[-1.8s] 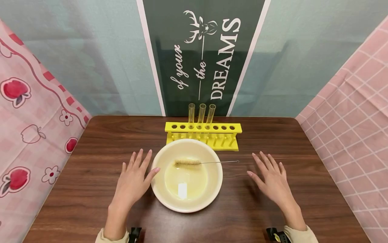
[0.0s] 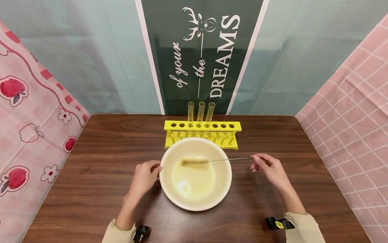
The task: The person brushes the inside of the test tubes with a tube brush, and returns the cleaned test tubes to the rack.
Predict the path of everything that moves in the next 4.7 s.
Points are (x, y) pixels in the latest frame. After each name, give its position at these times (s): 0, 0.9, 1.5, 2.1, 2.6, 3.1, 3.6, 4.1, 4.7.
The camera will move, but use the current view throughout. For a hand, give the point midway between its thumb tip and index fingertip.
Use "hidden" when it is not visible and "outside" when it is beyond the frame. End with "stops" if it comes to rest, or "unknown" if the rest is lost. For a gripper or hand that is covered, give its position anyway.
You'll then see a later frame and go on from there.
cream plastic basin: (195, 174) (208, 174) stops
wire tube brush: (216, 161) (225, 161) stops
left hand: (164, 167) (177, 167) (177, 167) (175, 153) (177, 137) (185, 124) (192, 120) (195, 121) (195, 121)

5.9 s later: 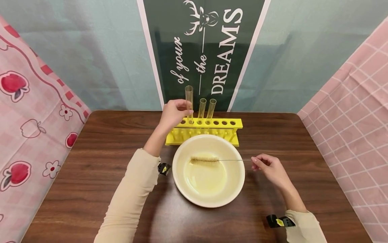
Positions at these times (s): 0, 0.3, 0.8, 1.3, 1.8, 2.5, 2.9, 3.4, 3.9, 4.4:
wire tube brush: (224, 160) (223, 160) (223, 160) (224, 160) (225, 160) (231, 159) (232, 152) stops
clear glass test tube: (190, 105) (185, 106) (172, 116) (164, 137) (160, 147) (157, 150) (157, 151) (161, 153) stops
left hand: (195, 109) (191, 109) (174, 123) (165, 141) (164, 150) (163, 153) (165, 153) (169, 155) stops
right hand: (258, 162) (257, 162) (257, 162) (258, 162) (260, 162) (267, 156) (275, 152) (272, 151) (272, 152) (269, 153)

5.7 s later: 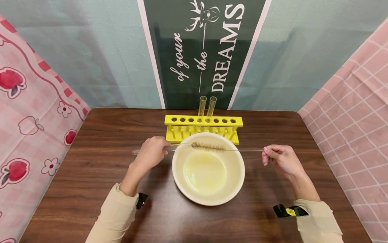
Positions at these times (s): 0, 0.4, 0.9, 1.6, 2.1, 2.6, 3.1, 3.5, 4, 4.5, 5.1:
wire tube brush: (229, 150) (224, 153) (215, 151) (202, 152) (194, 154) (193, 154) (193, 155) (194, 155) (194, 154) (195, 156) (197, 157)
clear glass test tube: (163, 148) (169, 150) (173, 149) (182, 152) (186, 153) (185, 153) (185, 154) (186, 154) (186, 154) (184, 156) (183, 156)
left hand: (171, 151) (175, 154) (177, 150) (188, 153) (190, 154) (189, 155) (191, 154) (192, 153) (186, 155) (187, 157) (188, 160)
right hand: (269, 152) (264, 154) (255, 153) (241, 156) (233, 161) (232, 162) (232, 161) (233, 161) (234, 161) (236, 160) (238, 159)

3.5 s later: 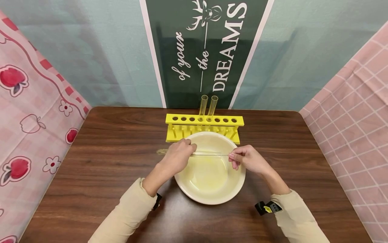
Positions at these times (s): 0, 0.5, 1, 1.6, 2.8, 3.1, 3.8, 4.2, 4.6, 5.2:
wire tube brush: (195, 154) (195, 154) (196, 156) (198, 156) (197, 156) (200, 156) (205, 155) (210, 154) stops
clear glass test tube: (187, 153) (187, 153) (185, 155) (184, 156) (185, 155) (186, 156) (186, 155) (182, 153) (181, 153) (177, 153)
left hand: (193, 152) (187, 154) (188, 157) (189, 160) (185, 159) (188, 160) (188, 159) (180, 154) (180, 155) (176, 156)
right hand: (234, 160) (235, 161) (237, 159) (239, 158) (237, 157) (238, 159) (244, 157) (249, 156) (251, 155) (253, 156)

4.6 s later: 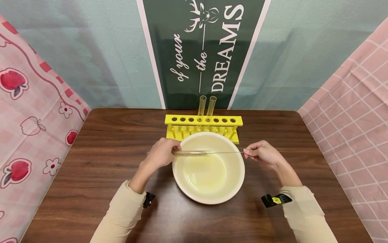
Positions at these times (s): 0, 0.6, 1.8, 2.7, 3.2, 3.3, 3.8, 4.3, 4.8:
wire tube brush: (210, 153) (211, 153) (214, 155) (218, 156) (225, 155) (228, 154) (227, 158) (229, 152) (226, 154)
clear glass test tube: (180, 153) (176, 153) (169, 155) (162, 155) (154, 155) (150, 154) (150, 154) (157, 153) (158, 153)
left hand: (179, 155) (175, 157) (168, 159) (162, 159) (155, 158) (152, 158) (152, 158) (157, 157) (160, 156)
right hand: (250, 155) (251, 155) (255, 157) (259, 158) (266, 158) (269, 158) (266, 158) (272, 155) (269, 158)

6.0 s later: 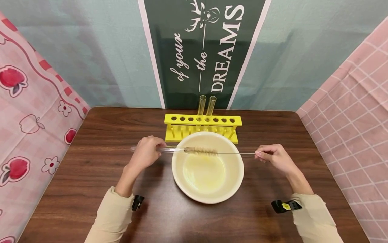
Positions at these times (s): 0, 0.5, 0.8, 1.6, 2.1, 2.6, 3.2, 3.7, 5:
wire tube brush: (221, 153) (213, 151) (206, 151) (194, 152) (194, 153) (193, 155) (193, 154) (195, 155) (211, 155)
clear glass test tube: (160, 149) (170, 147) (174, 147) (185, 150) (186, 152) (186, 155) (185, 153) (183, 154) (174, 153)
left hand: (164, 151) (171, 147) (176, 148) (190, 152) (189, 151) (189, 152) (185, 153) (184, 156) (172, 157)
right hand: (261, 156) (252, 155) (246, 156) (233, 160) (233, 158) (232, 158) (232, 160) (234, 159) (250, 159)

